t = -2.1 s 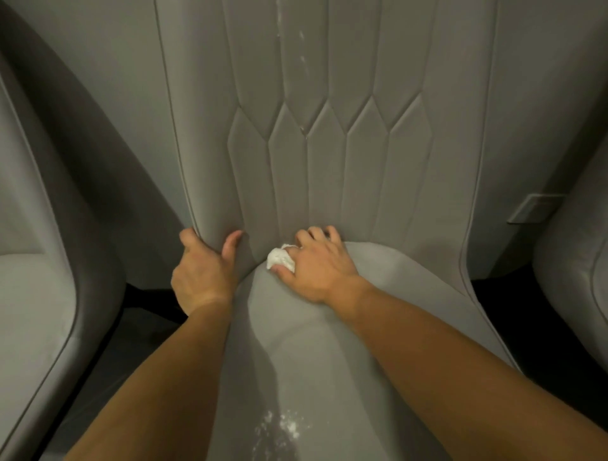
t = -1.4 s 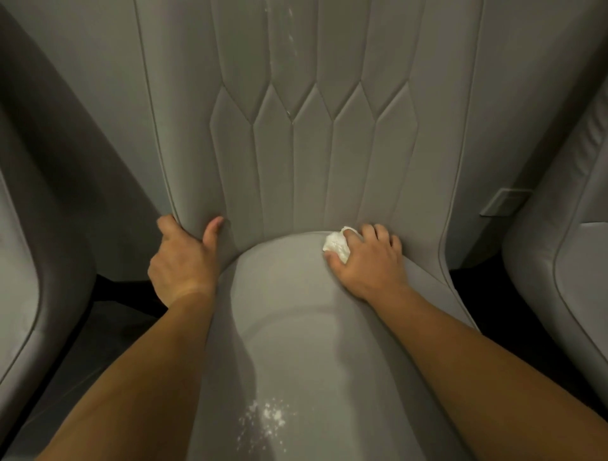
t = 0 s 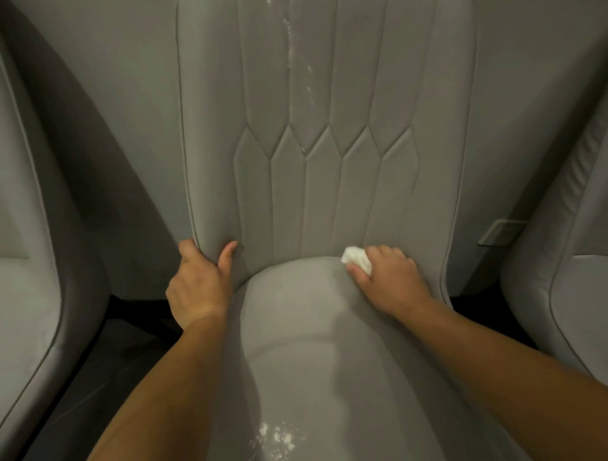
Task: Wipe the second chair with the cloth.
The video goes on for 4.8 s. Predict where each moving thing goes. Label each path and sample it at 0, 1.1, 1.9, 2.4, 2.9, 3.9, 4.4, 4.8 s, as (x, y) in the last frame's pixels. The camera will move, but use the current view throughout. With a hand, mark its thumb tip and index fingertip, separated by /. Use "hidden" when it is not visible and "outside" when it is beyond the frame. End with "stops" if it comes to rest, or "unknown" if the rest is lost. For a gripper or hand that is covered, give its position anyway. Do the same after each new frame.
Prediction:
white cloth: (359, 259) outside outside outside outside outside outside (380, 24)
left hand: (233, 241)/(198, 255) (228, 240)/(199, 253) (223, 240)/(190, 237) (224, 200)/(181, 163) (211, 70)/(176, 87) (211, 72)/(182, 102) stops
right hand: (350, 263)/(366, 260) (233, 22)/outside outside (302, 6)/outside (303, 6)/outside (286, 12)/outside (311, 12)/outside (353, 64)/(355, 5)

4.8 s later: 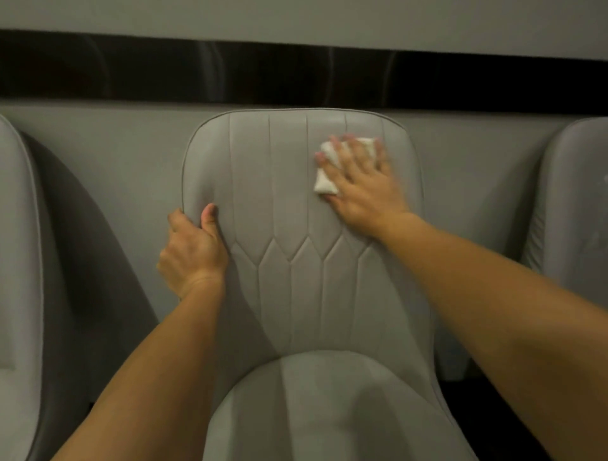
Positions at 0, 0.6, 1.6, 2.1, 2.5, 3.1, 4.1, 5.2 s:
white cloth: (343, 163) (380, 170) (369, 166) (217, 237) (357, 217) (236, 275) (259, 291) (378, 327)
left hand: (206, 205)/(181, 224) (212, 228)/(174, 226) (221, 371)/(192, 396) stops
right hand: (325, 190)/(323, 151) (349, 185)/(374, 150) (338, 165)/(365, 146) (201, 267)/(193, 232) (340, 239)/(341, 201) (209, 298)/(219, 260) (234, 291)/(260, 270) (381, 353)/(376, 326)

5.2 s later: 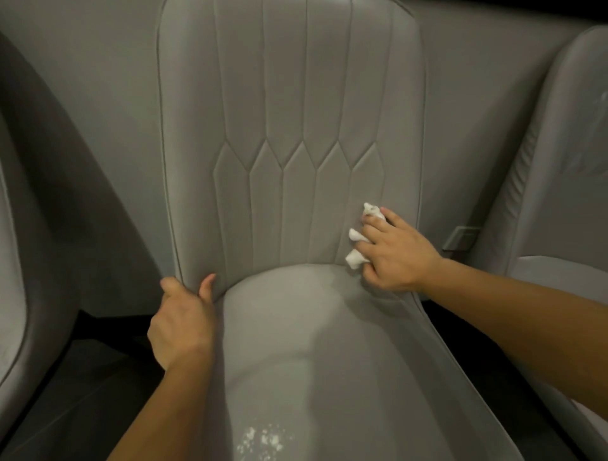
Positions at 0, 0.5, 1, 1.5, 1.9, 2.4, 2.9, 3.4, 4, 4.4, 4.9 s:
white cloth: (366, 238) (345, 280) (295, 311) (290, 450) (274, 345) outside (263, 356) (213, 371) (216, 321) (209, 319) (172, 413)
left hand: (209, 274)/(181, 296) (209, 275)/(181, 297) (209, 274)/(175, 289) (210, 336)/(188, 347) (187, 428)/(197, 444) (187, 442)/(193, 445) outside (137, 386)/(102, 387) (212, 198)/(167, 203) (212, 196)/(167, 197) (212, 197)/(165, 195)
right hand: (366, 260)/(363, 238) (329, 294)/(330, 265) (259, 335)/(267, 294) outside/(261, 412) (233, 362)/(247, 326) outside/(231, 451) (232, 368)/(251, 333) (165, 388)/(198, 316) (172, 320)/(219, 281) (159, 325)/(212, 271) (145, 453)/(146, 380)

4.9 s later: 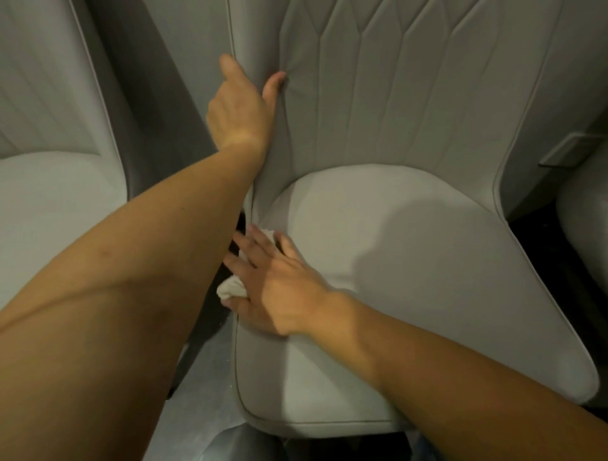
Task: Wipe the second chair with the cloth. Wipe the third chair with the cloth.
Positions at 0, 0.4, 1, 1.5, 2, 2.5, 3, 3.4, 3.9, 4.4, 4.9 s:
white cloth: (245, 271) (250, 214) (254, 331) (364, 211) (423, 304) (425, 216) (454, 261) outside hidden hidden hidden
left hand: (278, 69)/(229, 69) (277, 68)/(228, 66) (278, 68)/(227, 64) (276, 70)/(221, 63) (274, 75)/(212, 56) (327, 229)/(289, 192) (370, 274)/(331, 227) (571, 265)/(367, 131) unknown
right hand: (226, 294)/(223, 243) (225, 231)/(222, 198) (240, 384)/(221, 356) (340, 227)/(336, 206) (406, 332)/(387, 295) (400, 219)/(397, 203) (426, 269)/(425, 255) outside unknown

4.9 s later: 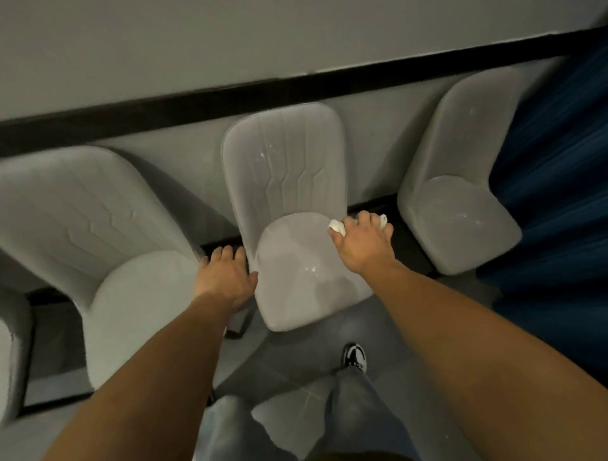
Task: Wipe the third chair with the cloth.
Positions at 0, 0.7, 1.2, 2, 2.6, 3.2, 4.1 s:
white cloth: (356, 225) (391, 237) (347, 244) (297, 247) (287, 236) (288, 257) (273, 245)
left hand: (256, 269)/(241, 247) (321, 278)/(300, 260) (288, 286)/(263, 279) (272, 257)/(248, 253) (259, 246)/(246, 257) (257, 251)/(249, 260) (278, 270)/(255, 262)
right hand: (334, 228)/(346, 230) (374, 241)/(381, 241) (334, 252)/(337, 244) (286, 255)/(286, 237) (279, 245)/(276, 235) (281, 266)/(276, 253) (271, 254)/(267, 241)

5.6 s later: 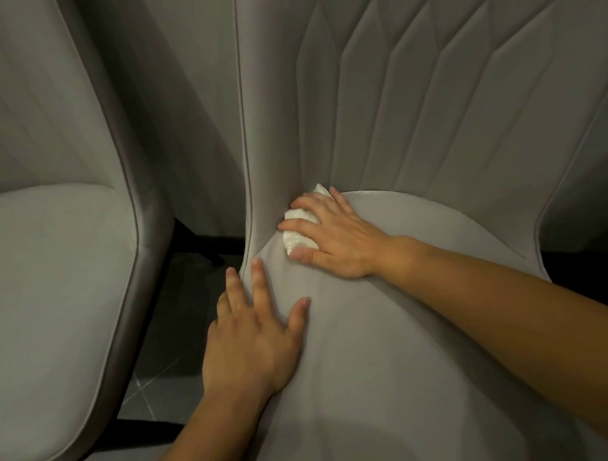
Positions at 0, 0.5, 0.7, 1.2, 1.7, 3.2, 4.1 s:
white cloth: (305, 223) (331, 211) (394, 207) (321, 208) (382, 206) (222, 5) outside
left hand: (306, 300)/(256, 258) (305, 302)/(255, 258) (304, 302)/(256, 259) (305, 301)/(256, 260) (305, 302)/(255, 258) (265, 101)/(239, 73) (290, 65)/(235, 63)
right hand: (292, 249)/(280, 225) (315, 236)/(310, 210) (374, 221)/(382, 197) (273, 225)/(301, 207) (357, 213)/(369, 205) (198, 51)/outside outside

